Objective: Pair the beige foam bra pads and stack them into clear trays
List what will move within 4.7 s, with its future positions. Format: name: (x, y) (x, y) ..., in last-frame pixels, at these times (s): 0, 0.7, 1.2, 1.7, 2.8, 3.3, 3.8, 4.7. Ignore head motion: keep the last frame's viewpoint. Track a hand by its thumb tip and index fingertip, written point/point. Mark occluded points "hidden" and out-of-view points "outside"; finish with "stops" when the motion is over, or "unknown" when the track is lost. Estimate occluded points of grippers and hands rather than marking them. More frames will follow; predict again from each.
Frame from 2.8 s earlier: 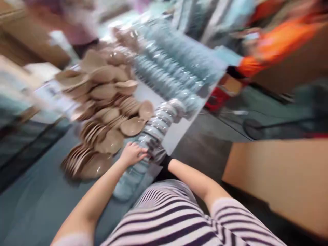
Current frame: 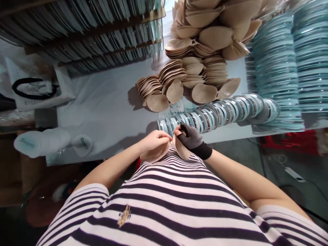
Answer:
beige foam bra pad pair: (170, 150) (166, 153) (168, 149) (167, 140) (179, 121) (189, 127) (184, 121) (186, 111)
small white printed sachet: hidden hidden hidden hidden (185, 103) (189, 115) (186, 113) (182, 110)
left hand: (171, 140)/(171, 143) (176, 155)/(173, 157) (176, 147)/(174, 150) (181, 118)/(179, 125) (176, 117)/(177, 112) (179, 121)/(188, 119) (182, 116)/(179, 109) (186, 111)/(177, 102)

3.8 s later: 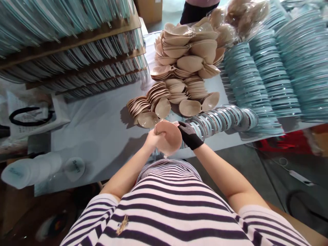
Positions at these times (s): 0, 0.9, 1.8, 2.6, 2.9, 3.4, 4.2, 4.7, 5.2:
beige foam bra pad pair: (168, 138) (169, 128) (181, 147) (186, 160) (180, 161) (179, 155) (179, 148) (178, 144) (180, 145)
small white printed sachet: (170, 129) (167, 127) (179, 152) hidden hidden hidden hidden hidden hidden
left hand: (166, 132)/(165, 126) (170, 128)/(163, 119) (172, 134)/(173, 134) (178, 148)/(175, 145) (177, 147)/(175, 146) (171, 147)/(174, 143) (172, 148)/(176, 138) (173, 148)/(177, 135) (174, 150)/(179, 138)
right hand: (179, 122)/(175, 126) (173, 133)/(172, 124) (185, 150)/(181, 145) (189, 169)/(191, 161) (183, 170)/(184, 160) (180, 164)/(184, 154) (182, 153)/(182, 145) (182, 147)/(184, 145) unknown

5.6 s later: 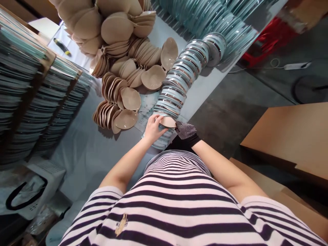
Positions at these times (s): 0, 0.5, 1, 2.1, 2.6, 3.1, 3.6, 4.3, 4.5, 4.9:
beige foam bra pad pair: (129, 109) (129, 109) (129, 109) (129, 109) (129, 109) (128, 109) (132, 112) (160, 149) (161, 153) (157, 155)
left hand: (166, 128)/(164, 117) (167, 129)/(163, 118) (167, 129)/(165, 121) (167, 121)/(164, 122) (168, 116)/(164, 113) (137, 109)/(129, 105) (130, 112)/(133, 113) (151, 142)/(153, 144) (153, 146)/(154, 149) (148, 148)/(150, 150)
right hand: (175, 126)/(175, 123) (172, 121)/(171, 121) (173, 124)/(175, 124) (167, 123)/(167, 123) (170, 118)/(172, 118) (128, 102)/(127, 103) unknown

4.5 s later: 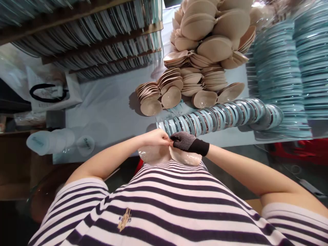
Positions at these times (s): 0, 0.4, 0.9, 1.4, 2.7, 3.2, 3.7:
beige foam bra pad pair: (170, 154) (167, 153) (170, 155) (171, 149) (168, 135) (173, 130) (178, 123)
left hand: (169, 144)/(167, 147) (166, 142)/(164, 145) (168, 144)/(165, 147) (169, 140)/(170, 143) (169, 120)/(172, 120) unknown
right hand: (171, 143)/(172, 145) (169, 140)/(168, 143) (173, 143)/(170, 143) (174, 134)/(173, 136) (178, 130)/(174, 125) unknown

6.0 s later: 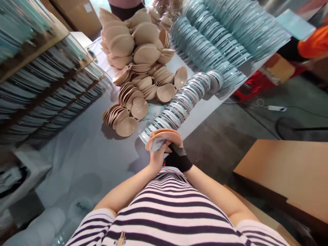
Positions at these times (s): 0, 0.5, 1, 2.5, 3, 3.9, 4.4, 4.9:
beige foam bra pad pair: (164, 138) (180, 148) (177, 146) (172, 141) (167, 145) (165, 143) (164, 141) (164, 140)
small white printed sachet: (160, 144) (176, 153) hidden hidden hidden hidden hidden hidden
left hand: (167, 142)/(163, 138) (168, 145)/(166, 140) (162, 140)/(160, 137) (166, 143)/(163, 139) (162, 144)/(164, 140) (160, 137)/(160, 133) (164, 147)/(162, 128) (158, 143)/(162, 128)
right hand: (162, 146)/(161, 142) (182, 152)/(181, 148) (182, 151)/(182, 143) (177, 146)/(177, 142) (169, 148)/(170, 140) (168, 142)/(168, 138) (169, 143)/(170, 137) (170, 141)/(169, 137)

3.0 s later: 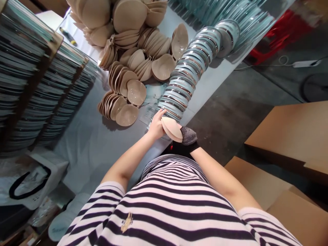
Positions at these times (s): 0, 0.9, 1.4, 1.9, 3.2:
beige foam bra pad pair: (172, 129) (170, 127) (169, 125) (169, 124) (169, 119)
left hand: (167, 128)/(168, 124) (163, 122)/(162, 117) (169, 132)/(165, 111) (162, 128)/(165, 111) (166, 128)/(165, 110)
right hand: (175, 132)/(175, 123) (173, 125)/(173, 121) (175, 127)/(175, 120) (175, 124)/(174, 119) (175, 121)/(177, 124)

